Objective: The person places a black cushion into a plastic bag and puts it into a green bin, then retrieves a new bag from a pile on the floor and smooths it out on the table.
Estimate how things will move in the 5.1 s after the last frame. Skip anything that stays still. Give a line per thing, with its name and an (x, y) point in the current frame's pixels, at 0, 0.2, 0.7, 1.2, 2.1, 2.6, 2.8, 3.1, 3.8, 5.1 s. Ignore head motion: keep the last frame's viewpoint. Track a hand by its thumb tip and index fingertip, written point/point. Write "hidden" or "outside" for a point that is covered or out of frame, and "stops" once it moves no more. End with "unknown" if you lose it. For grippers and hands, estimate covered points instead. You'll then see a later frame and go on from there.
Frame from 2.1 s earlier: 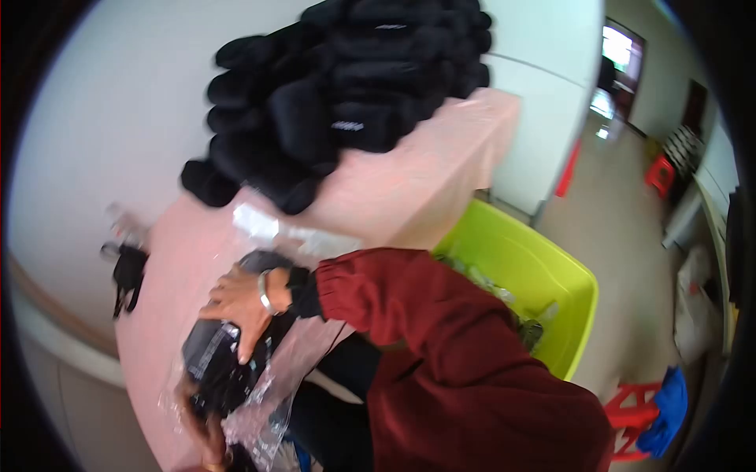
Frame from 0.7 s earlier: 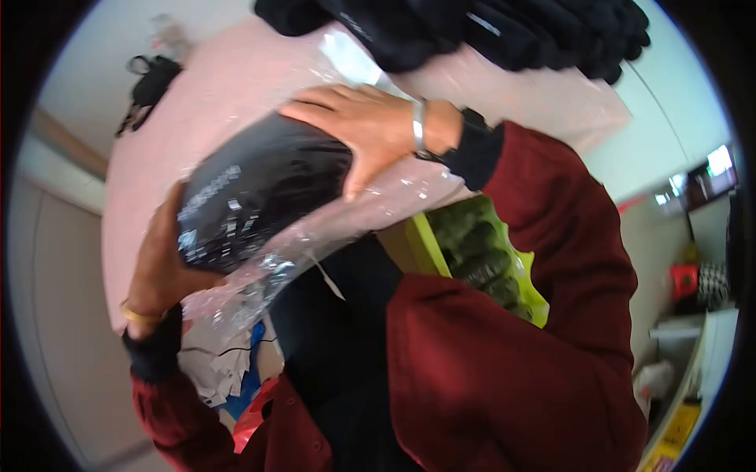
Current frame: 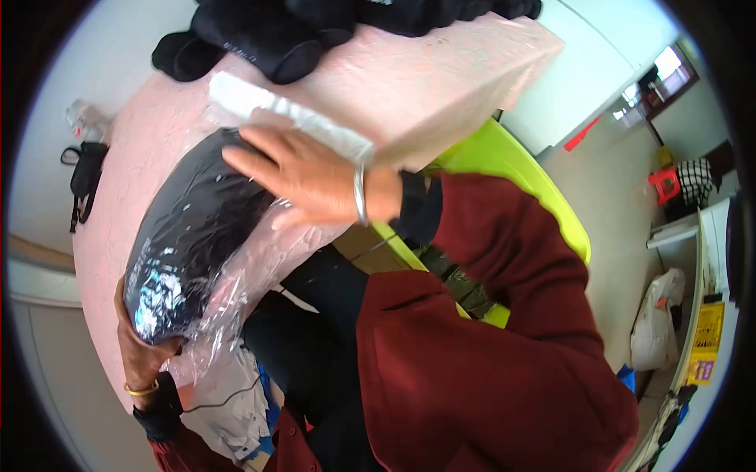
black cushion in clear plastic bag: (195, 230) (202, 225) (426, 205) (480, 236) (425, 185) (431, 192) (432, 191) (419, 186) hidden hidden
left hand: (178, 331)/(127, 272) (178, 321)/(128, 273) (363, 304)/(325, 237) (280, 267)/(258, 226) (238, 287)/(199, 237) (236, 281)/(197, 234) (238, 283)/(200, 237) (234, 284)/(197, 238) (240, 290)/(196, 260) (204, 400)/(197, 400)
right hand: (287, 225)/(235, 156) (316, 283)/(309, 227) (400, 286)/(387, 240) (475, 247)/(468, 244) (420, 195)/(422, 200) (416, 206)/(421, 209) (427, 203)/(426, 206) (425, 193)/(423, 196) (264, 276)/(246, 267) (207, 290)/(155, 302)

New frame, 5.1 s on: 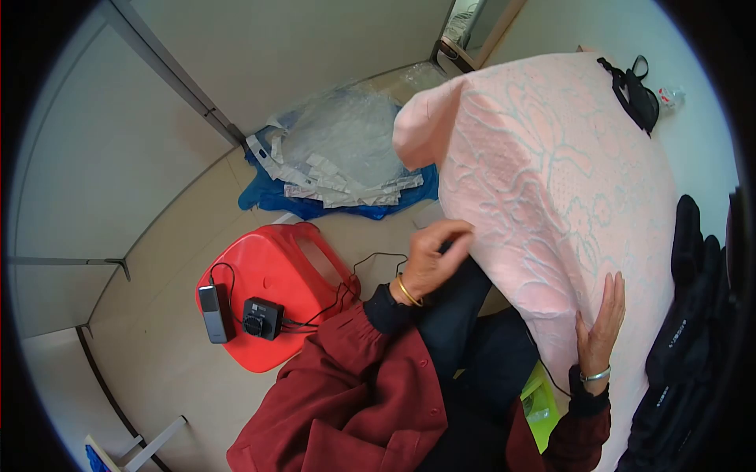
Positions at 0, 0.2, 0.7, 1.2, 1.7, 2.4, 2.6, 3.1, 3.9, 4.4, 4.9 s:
clear plastic bag with white handle: hidden hidden hidden hidden (364, 159) (363, 147) (363, 136) (623, 179) (625, 289) (636, 315) (642, 327)
left hand: (469, 244)/(468, 231) (403, 190)/(393, 182) (375, 211)/(360, 219) (369, 195)/(366, 203) (363, 195)/(368, 201) (363, 172)/(363, 172) (359, 143)/(353, 138) (639, 328)/(657, 315) (562, 314)/(592, 308) (583, 305)/(601, 304) (586, 393)/(615, 366)
right hand: (587, 317)/(611, 276) (586, 308)/(609, 260) (565, 265)/(587, 218) (560, 254)/(580, 209) (561, 248)/(581, 207) (574, 266)/(582, 205) (566, 271)/(583, 211) (569, 351)/(620, 316) (630, 360)/(630, 343) (597, 392)/(635, 380) (563, 367)/(610, 352)

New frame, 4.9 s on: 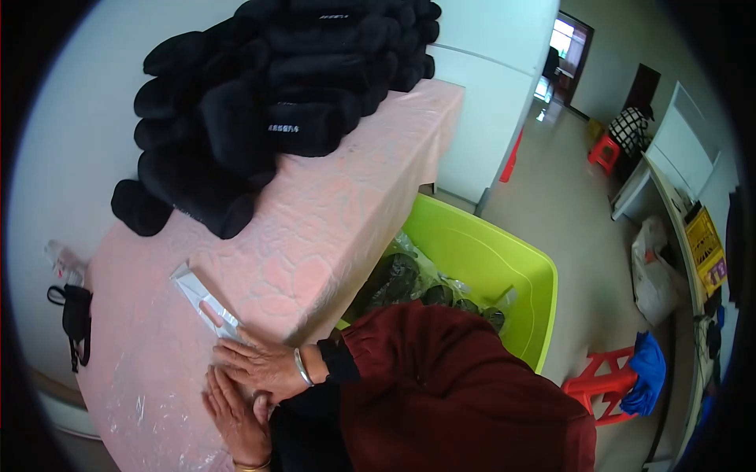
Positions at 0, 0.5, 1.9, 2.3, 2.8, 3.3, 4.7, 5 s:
clear plastic bag with white handle: (171, 372) (179, 384) (176, 396) (185, 404) (197, 412) (195, 401) (205, 405) (209, 405)
left hand: (259, 397)/(219, 372) outside/(157, 460) (179, 441)/(147, 434) (208, 469)/(167, 461) (252, 402)/(197, 381) (185, 447)/(150, 436) (213, 412)/(170, 388) (170, 438)/(141, 429)
right hand: (267, 401)/(222, 363) (271, 387)/(227, 353) (242, 376)/(206, 332) (280, 399)/(238, 354) (249, 387)/(203, 350) (251, 345)/(219, 301) (249, 344)/(215, 310) (248, 325)/(220, 291)

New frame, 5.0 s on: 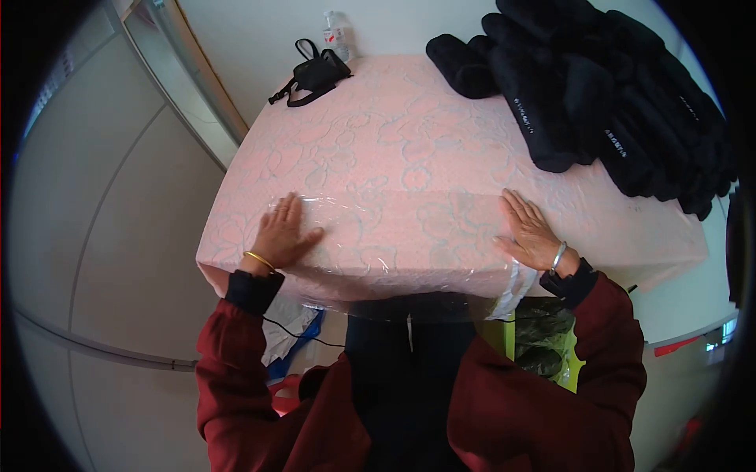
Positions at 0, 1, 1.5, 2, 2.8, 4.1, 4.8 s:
clear plastic bag with white handle: (396, 250) (408, 245) (413, 238) (407, 226) (413, 244) (405, 195) (405, 195)
left hand: (320, 230)/(296, 196) (304, 233)/(304, 208) (297, 232)/(304, 204) (283, 198)/(281, 180) (326, 302)/(327, 298) (317, 314)/(316, 307) (344, 374)/(335, 371)
right hand: (499, 242)/(505, 197) (503, 225)/(510, 203) (523, 222)/(524, 215) (533, 188)/(529, 180) (546, 294)/(551, 291) (495, 390)/(498, 386) (483, 388)/(487, 386)

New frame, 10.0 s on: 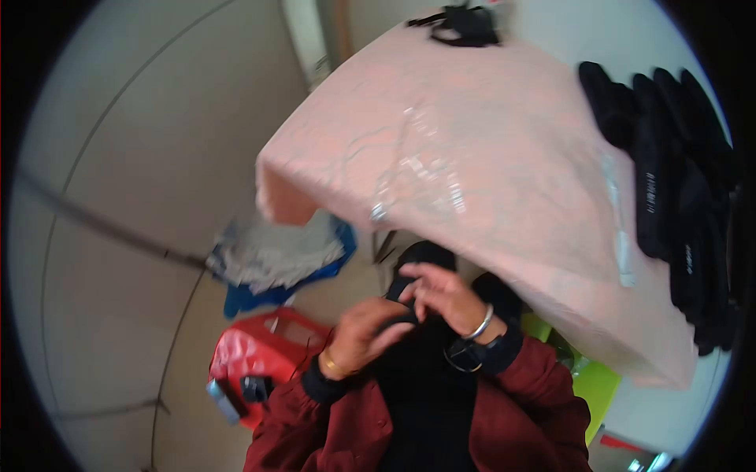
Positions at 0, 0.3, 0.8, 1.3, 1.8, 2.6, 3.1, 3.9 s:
clear plastic bag with white handle: (502, 189) (502, 189) (502, 189) (502, 189) (500, 197) (507, 201) (502, 203) (505, 206)
left hand: (408, 329)/(407, 309) (412, 344)/(422, 316) (334, 268)/(323, 240) (419, 270)/(432, 234) (437, 220)/(448, 207) (450, 224)/(440, 162) (406, 230)/(394, 169) (461, 206)/(449, 150)
right hand: (417, 285)/(400, 276) (492, 348)/(469, 330) (479, 346)/(474, 324) (557, 318)/(571, 291) (591, 318)/(608, 290) (562, 315)/(599, 269) (582, 330)/(612, 290) (575, 308)/(608, 264)

